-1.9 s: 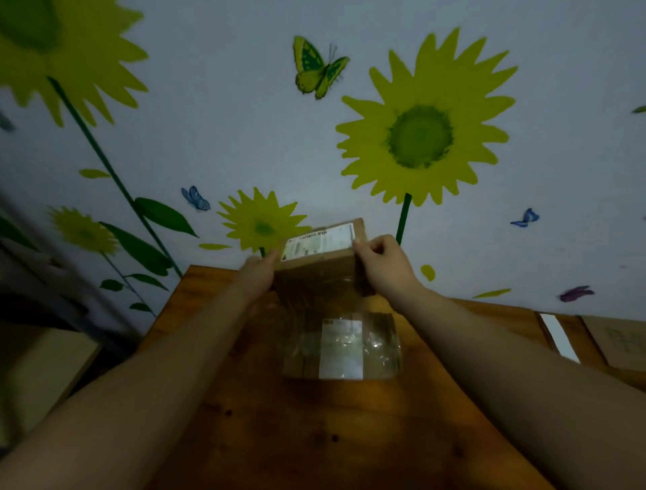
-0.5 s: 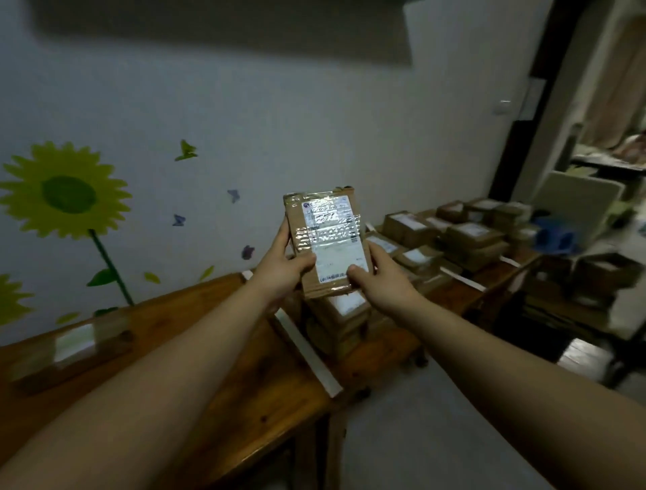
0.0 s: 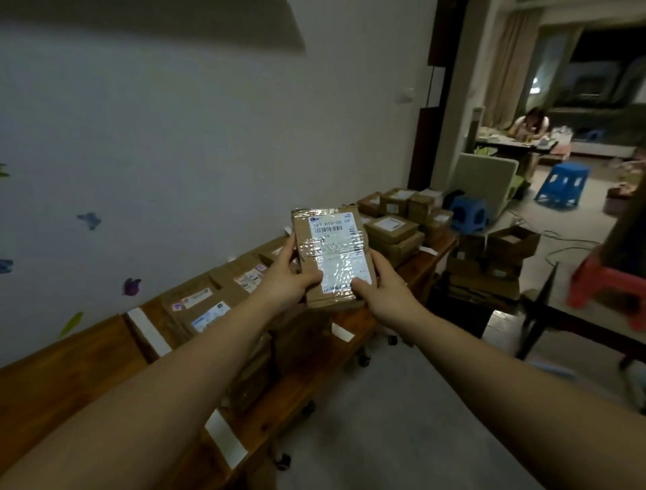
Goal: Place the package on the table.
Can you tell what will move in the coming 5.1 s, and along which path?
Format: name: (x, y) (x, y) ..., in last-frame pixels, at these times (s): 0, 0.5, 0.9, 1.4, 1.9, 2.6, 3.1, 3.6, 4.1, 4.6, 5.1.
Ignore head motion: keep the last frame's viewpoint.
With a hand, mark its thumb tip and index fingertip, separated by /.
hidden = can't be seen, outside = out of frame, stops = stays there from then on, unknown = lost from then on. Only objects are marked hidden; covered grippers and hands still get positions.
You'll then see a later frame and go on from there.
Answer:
small taped cardboard box with large white label: (333, 256) (390, 198) (397, 210) (374, 256) (372, 291) (366, 295) stops
left hand: (323, 272)/(299, 227) (383, 202)/(364, 182) (403, 214)/(381, 196) (371, 244)/(370, 244) (380, 287)/(358, 281) (350, 261)/(325, 251) (170, 319)/(110, 309) outside outside outside outside
right hand: (351, 277)/(360, 245) (407, 207)/(413, 188) (421, 211)/(421, 193) (397, 230)/(390, 224) (393, 275)/(383, 268) (351, 261)/(341, 253) (220, 282)/(213, 266) outside outside outside outside

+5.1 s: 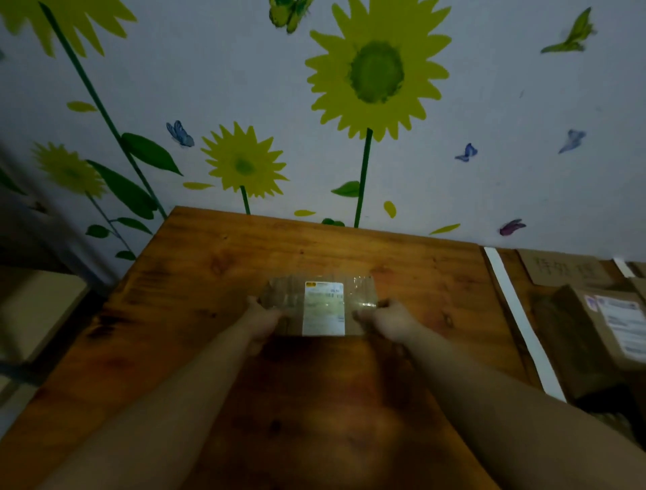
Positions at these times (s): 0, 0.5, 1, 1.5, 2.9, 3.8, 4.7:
long taped cardboard package with yellow-marked label: (322, 306) (363, 238) (434, 174) (537, 238) outside outside outside
left hand: (296, 312)/(265, 298) (340, 296)/(298, 260) (481, 194)/(395, 144) (626, 412)/(557, 296) outside outside outside
right hand: (354, 317)/(371, 309) (479, 291)/(495, 242) outside outside unknown

